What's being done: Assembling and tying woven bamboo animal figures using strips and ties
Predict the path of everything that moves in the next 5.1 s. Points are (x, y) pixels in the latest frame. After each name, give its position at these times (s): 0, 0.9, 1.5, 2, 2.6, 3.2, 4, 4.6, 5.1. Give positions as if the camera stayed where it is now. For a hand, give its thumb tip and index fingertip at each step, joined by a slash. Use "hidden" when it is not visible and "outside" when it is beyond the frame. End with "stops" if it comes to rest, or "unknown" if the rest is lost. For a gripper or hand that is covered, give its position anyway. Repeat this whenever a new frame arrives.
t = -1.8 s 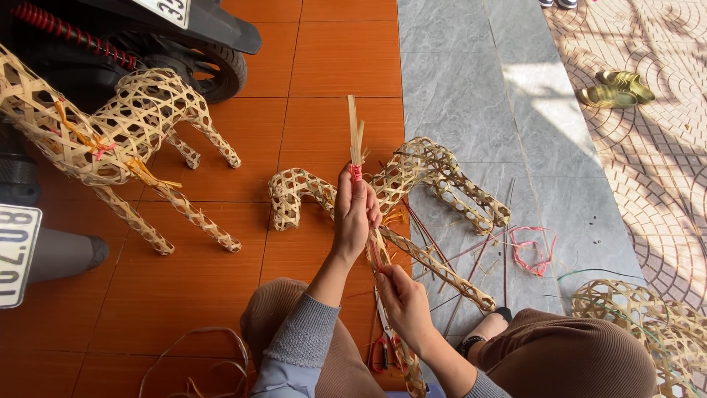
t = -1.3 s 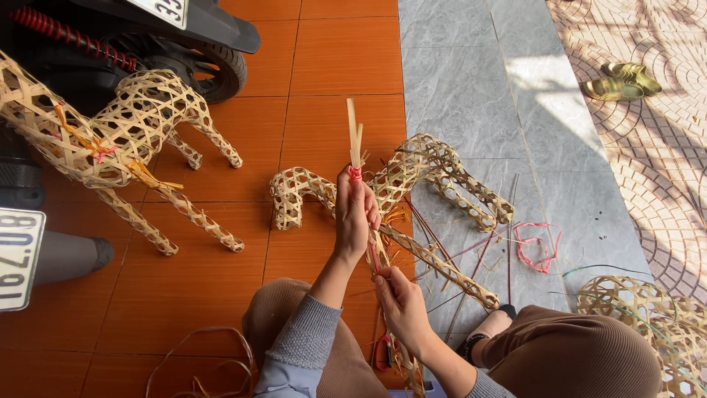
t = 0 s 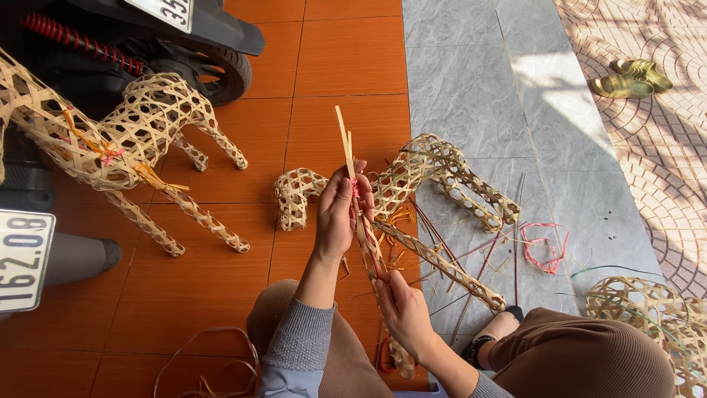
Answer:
woven bamboo leg piece: (372, 254) (384, 244) (381, 243) (382, 244) (394, 245) (386, 253) (382, 262) (374, 245) (330, 222)
left hand: (349, 180)/(365, 164) (352, 180)/(367, 172) (349, 181)/(363, 179) (338, 174)/(354, 170) (374, 191)/(390, 185) (353, 179)/(375, 171) (337, 176)/(356, 173) (341, 177)/(364, 181) (290, 185)/(312, 183)
right hand: (378, 284)/(380, 289) (386, 278)/(386, 285) (391, 276)/(392, 279) (393, 276)/(396, 278) (399, 266)/(402, 267) (386, 268)/(381, 254) (377, 262)/(367, 260) (363, 252)/(365, 218) (384, 209)/(378, 202)

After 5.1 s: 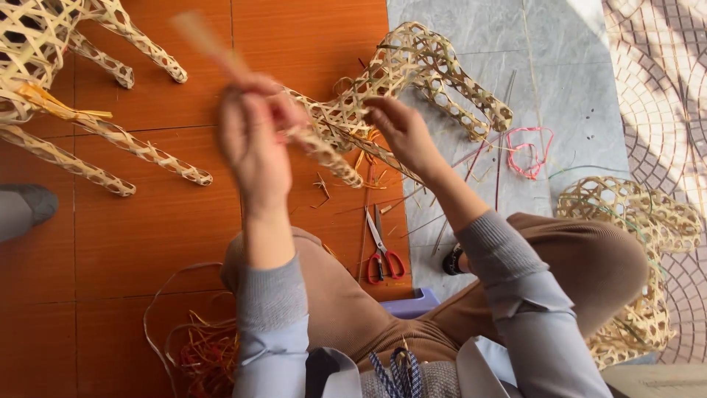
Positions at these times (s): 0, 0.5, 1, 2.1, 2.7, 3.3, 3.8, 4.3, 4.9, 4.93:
woven bamboo horse figure: (373, 86) (362, 94) outside outside (489, 62) (473, 78) (488, 77) (500, 68) (480, 73) (474, 73)
woven bamboo leg piece: (312, 144) (232, 137) (276, 170) (334, 178) (379, 160) (355, 191) (342, 193) (351, 201) (402, 145) (401, 146)
left hand: (249, 93)/(280, 89) (172, 93)/(202, 86) (244, 75)/(257, 51) (424, 110)/(436, 109) (415, 123)/(407, 123) (423, 152)/(417, 124) (431, 140)/(422, 131) (447, 132)/(434, 135) (433, 128)/(429, 131) (427, 123)/(423, 125)
right hand: (371, 119)/(363, 111) (332, 141)/(336, 112) (402, 6)/outside (579, 90)/(602, 42) (476, 138)/(502, 84) (472, 147)/(478, 115) (486, 141)/(500, 96) (498, 133)/(507, 93) (486, 151)/(488, 118) (481, 161)/(482, 129)

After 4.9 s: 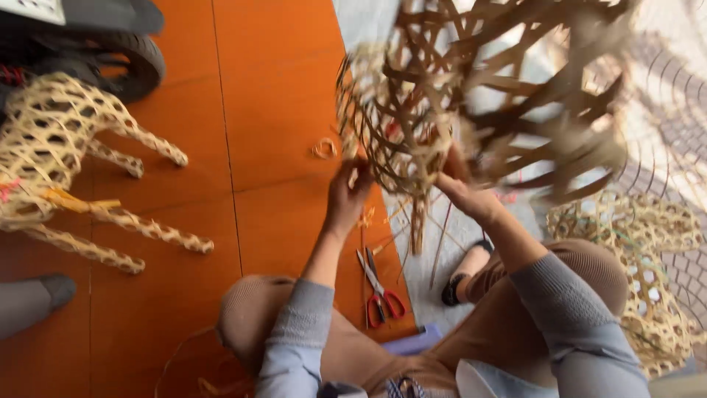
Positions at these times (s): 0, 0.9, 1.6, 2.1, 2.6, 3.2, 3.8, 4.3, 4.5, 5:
woven bamboo horse figure: (407, 122) (390, 140) (372, 101) (361, 149) (386, 148) (404, 177) (378, 142) (218, 157) (204, 170) (193, 188)
woven bamboo leg piece: (355, 191) (342, 213) (335, 223) (349, 229) (348, 222) (346, 223) (370, 238) (296, 233) (291, 242) (292, 242)
bunch of orange ties: (359, 212) (359, 212) (359, 212) (359, 212) (359, 212) (359, 212) (359, 212) (359, 212) (359, 212) (356, 196)
left hand: (373, 168)/(371, 171) (346, 163)/(352, 180) (335, 169)/(341, 194) (354, 182)/(353, 193) (347, 175)/(347, 197) (344, 178)/(350, 200) (367, 214)/(366, 211) (262, 205)/(271, 192) (256, 206)/(260, 203) (254, 199)/(254, 194)
right hand: (432, 192)/(428, 165) (418, 232)/(419, 197) (447, 108)/(423, 59) (324, 35)/(350, 54) (441, 108)/(436, 107) (406, 184)/(409, 139) (425, 161)/(402, 109) (370, 273)/(376, 264) (360, 267)/(347, 252) (392, 200)/(396, 196)

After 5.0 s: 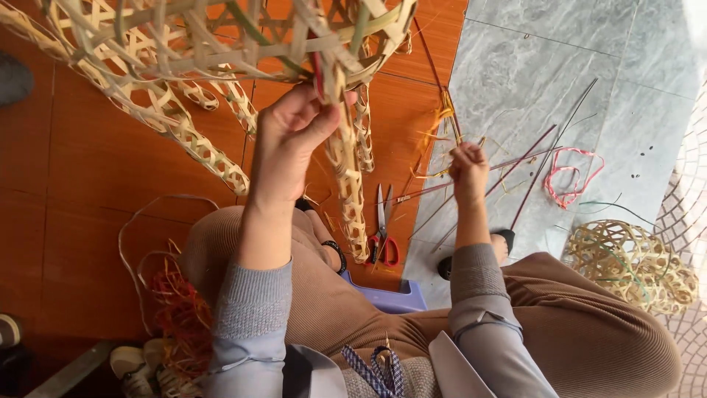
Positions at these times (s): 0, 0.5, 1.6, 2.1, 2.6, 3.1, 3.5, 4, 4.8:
woven bamboo horse figure: (243, 33) (326, 72) (396, 120) (376, 105) stops
woven bamboo leg piece: (348, 171) (379, 206) (430, 233) stops
bunch of orange ties: (440, 138) (541, 161) hidden hidden hidden hidden outside hidden hidden
left hand: (342, 109)/(343, 99) (408, 104)/(400, 108) (558, 129)/(559, 136) (526, 131)/(528, 87) (555, 163)/(554, 156) (554, 135)/(552, 137) (553, 144)/(546, 134) (557, 146)/(542, 148) (556, 150)/(542, 168)
right hand: (455, 147)/(462, 146) (543, 131)/(548, 126) outside outside outside (595, 177)/(591, 171) (554, 152)/(551, 144) (600, 139)/(606, 138) (638, 117)/(635, 125)

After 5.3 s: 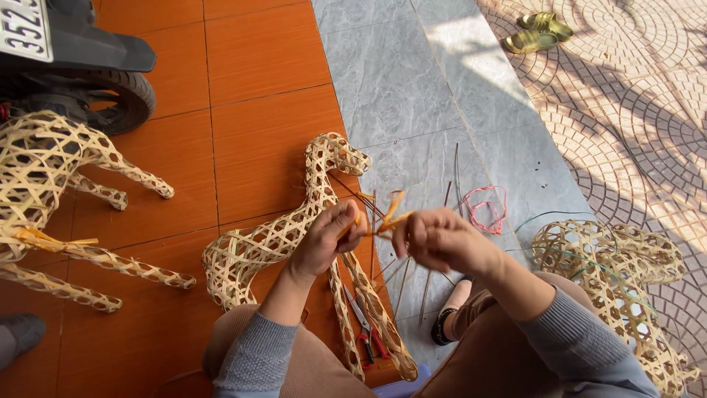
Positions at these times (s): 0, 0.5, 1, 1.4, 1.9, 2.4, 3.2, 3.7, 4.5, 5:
bunch of orange ties: (387, 219) (389, 248) (380, 207) (368, 209) (371, 223) (395, 226) (427, 263) (415, 241) (373, 245) (364, 235)
left hand: (352, 206)/(355, 229) (359, 252)/(361, 272) (337, 208)/(339, 212) (379, 226)/(376, 215) (373, 230)/(371, 231) (397, 241)/(393, 240) (424, 291)/(416, 298) (364, 224)/(365, 238) (336, 209)/(344, 212) (313, 199)/(320, 203)
right hand: (419, 238)/(426, 249) (425, 244)/(432, 259) (437, 211)/(437, 227) (428, 210)/(431, 225) (420, 212)/(413, 194) (398, 208)/(399, 212) (462, 142)/(465, 151) (474, 148)/(463, 156) (418, 225)/(417, 222) (404, 234)/(401, 232)

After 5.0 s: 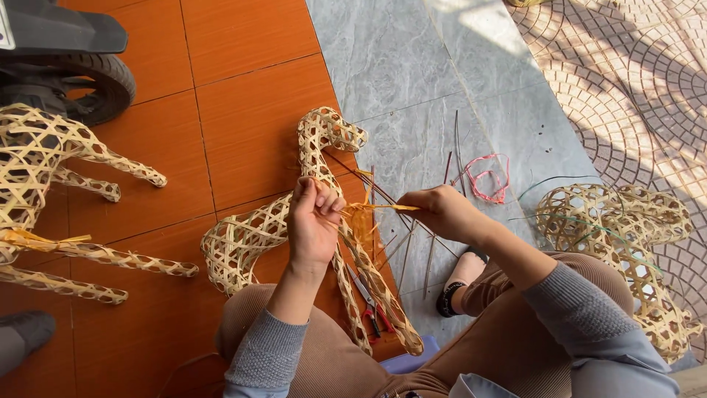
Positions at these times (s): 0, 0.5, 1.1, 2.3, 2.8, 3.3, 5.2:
bunch of orange ties: (362, 216) (365, 232) (375, 231) (391, 199) (374, 254) (363, 242) hidden
single orange tie strip: hidden hidden hidden hidden (417, 181) (511, 125) (470, 203)
left hand: (306, 181)/(313, 186) (325, 186)/(330, 196) (342, 188)/(345, 198) (382, 215)/(384, 210) (373, 230)/(375, 225) (355, 220)/(369, 222) (277, 140)/(284, 142)
right hand: (404, 212)/(401, 211) (415, 199)/(412, 187) (396, 220)/(396, 214) (388, 217)/(391, 218) (461, 152)/(463, 143) (584, 113)/(587, 112) unknown

